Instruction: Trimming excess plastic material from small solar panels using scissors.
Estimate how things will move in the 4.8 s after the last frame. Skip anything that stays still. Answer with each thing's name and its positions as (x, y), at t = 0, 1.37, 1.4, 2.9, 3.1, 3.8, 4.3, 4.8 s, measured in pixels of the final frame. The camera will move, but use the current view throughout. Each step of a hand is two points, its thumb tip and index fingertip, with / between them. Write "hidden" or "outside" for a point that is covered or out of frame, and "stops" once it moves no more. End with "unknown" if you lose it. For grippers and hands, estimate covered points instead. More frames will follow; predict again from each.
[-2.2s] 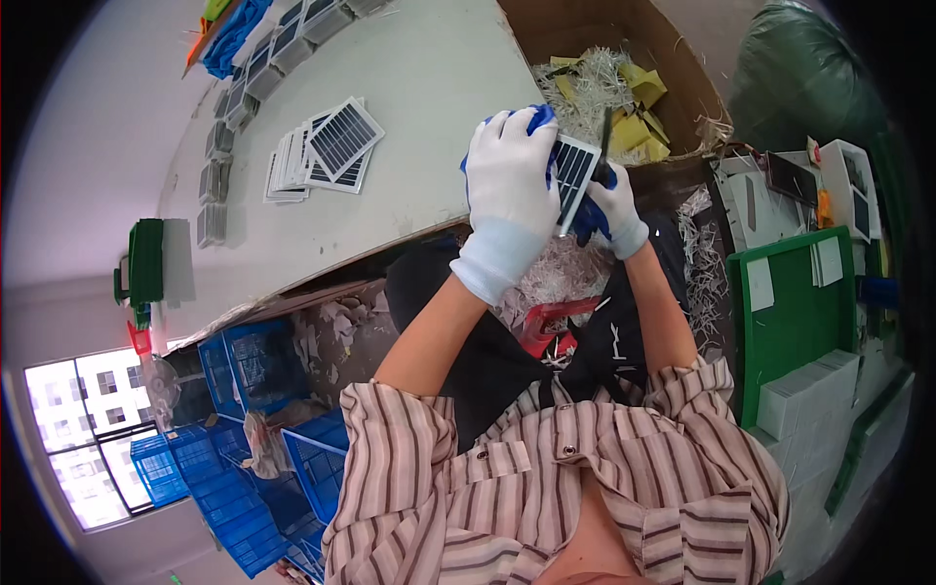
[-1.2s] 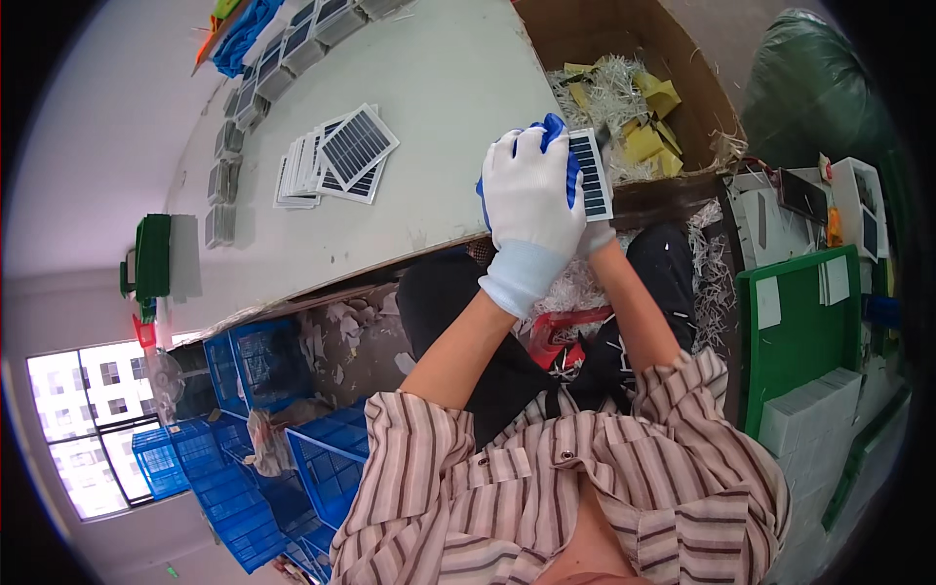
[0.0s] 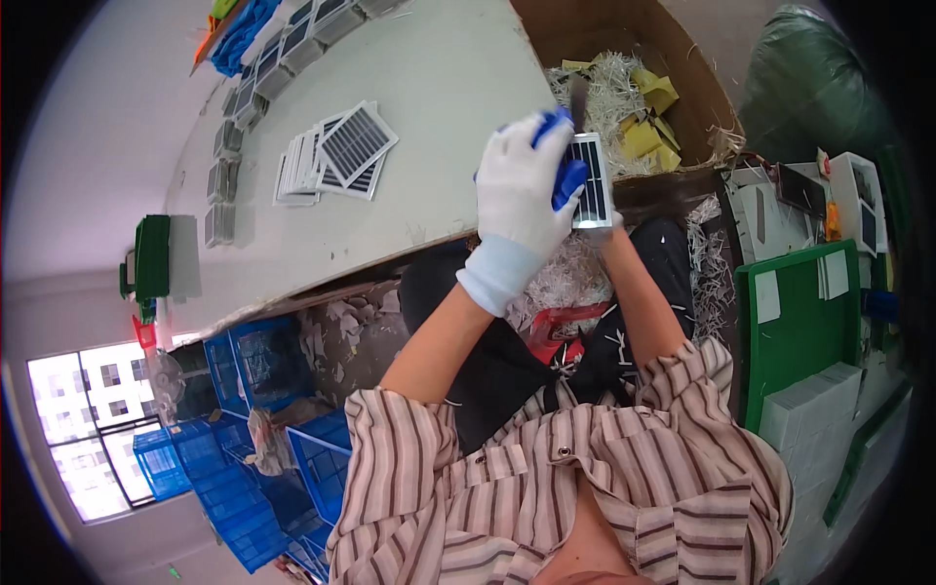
dark-handled trimming knife: (578, 111) (611, 133) (622, 144) (663, 203) (624, 182) (614, 221) (606, 248) (591, 266)
small white-edged solar panel: (355, 143) (355, 143) (355, 143) (588, 175) (595, 172) (585, 176) (587, 190) (585, 180)
left hand: (561, 181)/(560, 136) (565, 171)/(573, 133) (565, 172)/(572, 134) (571, 170)/(572, 133) (576, 167)/(578, 128) (576, 174)/(579, 132) (564, 173)/(587, 145) (566, 174)/(572, 137)
right hand: (583, 154)/(560, 147) (580, 165)/(597, 140) (588, 166)/(600, 138) (647, 224)/(649, 217) (586, 219)/(587, 209) (588, 147)/(561, 133) (581, 261)/(582, 253) (554, 165)/(561, 138)

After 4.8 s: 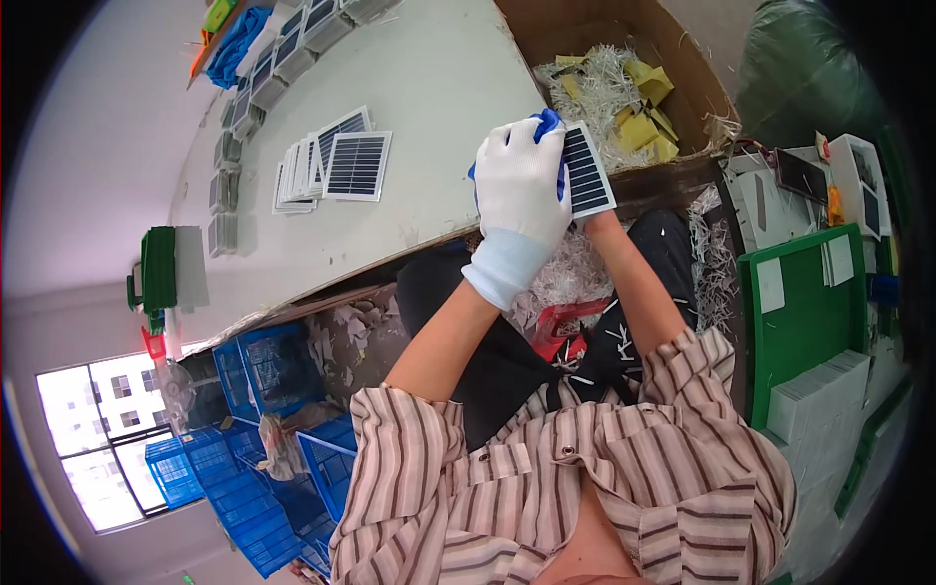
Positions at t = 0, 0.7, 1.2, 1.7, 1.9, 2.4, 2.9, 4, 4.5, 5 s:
dark-handled trimming knife: (592, 260) (572, 285) (578, 266) (584, 246) (617, 211) (624, 145) (807, 254) (593, 261) (590, 253) (587, 245)
small white-edged solar panel: (579, 173) (573, 175) (576, 174) (566, 175) (572, 169) (583, 170) (757, 244) hidden hidden hidden
small white-edged solar panel: (357, 165) (357, 165) (357, 165) (357, 165) (357, 165) (357, 165) (386, 151) (588, 175) (581, 171) (573, 169)
left hand: (561, 167)/(565, 130) (554, 165)/(562, 128) (567, 169)/(573, 129) (545, 169)/(561, 131) (551, 166)/(559, 125) (556, 159)/(560, 118) (392, 163)/(382, 130) (570, 164)/(580, 129) (568, 166)/(567, 126) (561, 167)/(567, 127)
right hand: (552, 160)/(558, 132) (557, 296)/(563, 283) (573, 142)/(552, 129) (565, 257)/(563, 244) (573, 240)/(581, 213) (578, 151)/(586, 122) (779, 264)/(782, 260) (572, 277)/(571, 261) (571, 146)/(561, 129) (564, 258)/(570, 253)

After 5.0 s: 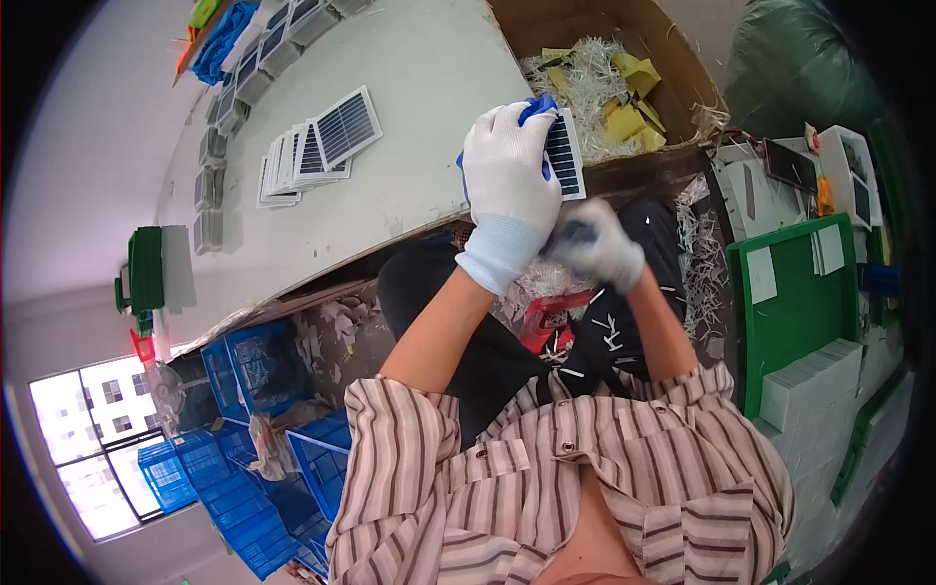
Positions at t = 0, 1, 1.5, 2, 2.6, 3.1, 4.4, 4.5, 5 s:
dark-handled trimming knife: (572, 234) (579, 211) (584, 123) (598, 152) (606, 166) (611, 155) (790, 234) (755, 223) (560, 268)
small white-edged solar panel: (554, 155) (554, 158) (566, 150) (569, 156) (570, 153) (573, 151) hidden hidden hidden
small white-edged solar panel: (347, 127) (347, 127) (347, 127) (347, 127) (347, 127) (347, 127) (527, 143) (537, 143) (557, 157)
left hand: (543, 156)/(548, 115) (538, 152)/(541, 113) (544, 151)/(542, 106) (544, 154)/(552, 119) (555, 155)/(553, 112) (554, 152)/(556, 109) (501, 158)/(497, 113) (512, 141)/(504, 102) (538, 148)/(535, 111)
right hand: (549, 248)/(554, 243) (552, 234)/(551, 227) (562, 148)/(540, 115) (564, 187)/(562, 180) (571, 200)/(572, 194) (567, 162)/(569, 136) (767, 246)/(775, 250) (723, 224)/(727, 227) (553, 268)/(557, 259)

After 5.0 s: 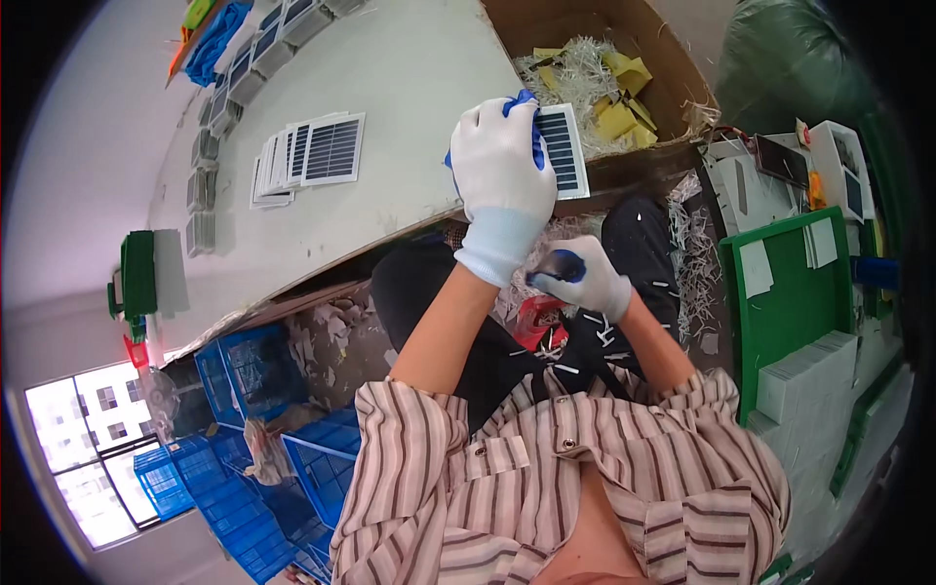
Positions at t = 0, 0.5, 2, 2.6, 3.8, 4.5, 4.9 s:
dark-handled trimming knife: (556, 265) (563, 260) (601, 161) (590, 158) (544, 274) (685, 267) (748, 266)
small white-edged solar panel: (553, 152) (555, 154) (568, 154) (552, 162) (552, 160) (564, 157) (572, 168)
left hand: (534, 145)/(531, 108) (539, 137)/(539, 105) (551, 160)/(547, 121) (537, 155)/(544, 120) (531, 144)/(532, 114) (550, 149)/(548, 109) (496, 136)/(472, 95)
right hand: (549, 265)/(552, 256) (553, 266)/(553, 255) (562, 173)/(562, 152) (558, 203)/(557, 189) (534, 288)/(537, 276) (550, 145)/(536, 128) (628, 178)/(622, 147)

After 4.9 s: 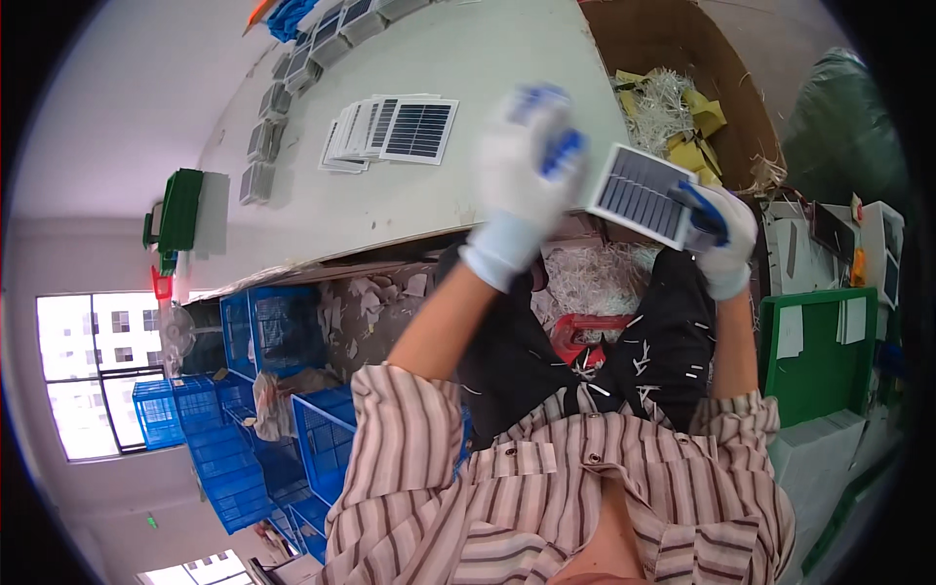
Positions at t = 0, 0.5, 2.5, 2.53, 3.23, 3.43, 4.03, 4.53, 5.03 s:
dark-handled trimming knife: (781, 320) (829, 330) (652, 198) (655, 191) (648, 145) (645, 132) (654, 225) (634, 122) (624, 262)
small white-edged solar panel: (643, 196) (797, 331) hidden hidden hidden hidden hidden hidden hidden
small white-edged solar panel: (418, 130) (568, 176) (624, 182) stops
left hand: (579, 151)/(564, 107) (546, 176)/(559, 138) (612, 181)/(612, 142) (612, 178)/(614, 140) (613, 172)/(618, 137) (617, 175)/(611, 128) (606, 166)/(613, 134) (618, 182)/(621, 139) (611, 176)/(628, 142)
right hand: (691, 216)/(691, 185) (813, 338)/(818, 344) (615, 223)/(615, 212) (615, 219)/(616, 208) (603, 163)/(603, 140) (633, 176)/(617, 162) (614, 237)/(623, 213) (614, 162)/(612, 149) (606, 270)/(606, 261)

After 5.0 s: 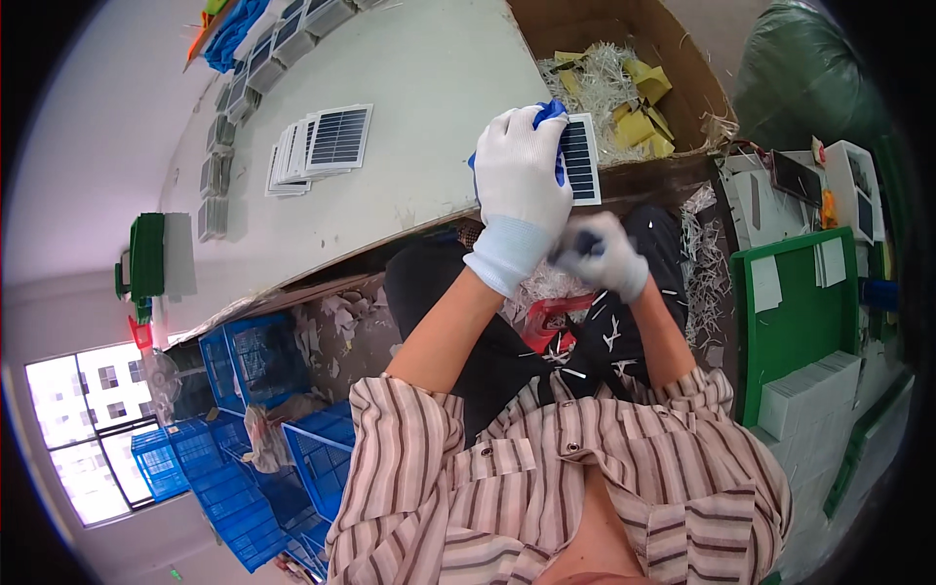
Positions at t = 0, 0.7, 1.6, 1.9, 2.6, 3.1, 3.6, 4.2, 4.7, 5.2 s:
dark-handled trimming knife: (581, 243) (631, 148) (817, 288) (803, 281) (791, 217) (663, 179) (623, 166) (614, 175) (622, 164) (614, 158)
small white-edged solar panel: (570, 161) (576, 163) (786, 265) (775, 278) (761, 277) hidden hidden hidden hidden hidden
small white-edged solar panel: (339, 137) (339, 137) (339, 137) (339, 137) (339, 137) (352, 135) (557, 162) (583, 164) (588, 157) (575, 151)
left hand: (552, 157)/(564, 120) (557, 158)/(559, 119) (593, 248)/(606, 217) (589, 267)/(601, 230) (561, 289)/(579, 253) (390, 143)/(364, 117) (545, 158)/(542, 117) (569, 152)/(570, 119) (573, 151)/(573, 112) (556, 157)/(554, 118)
right hand: (564, 254)/(562, 244) (583, 149)/(595, 118) (797, 281)/(798, 298) (790, 285)/(795, 300) (774, 233)/(777, 214) (650, 197)/(649, 190) (593, 187)/(597, 185) (577, 206)/(580, 198) (587, 171)/(587, 146) (581, 186)/(577, 179)

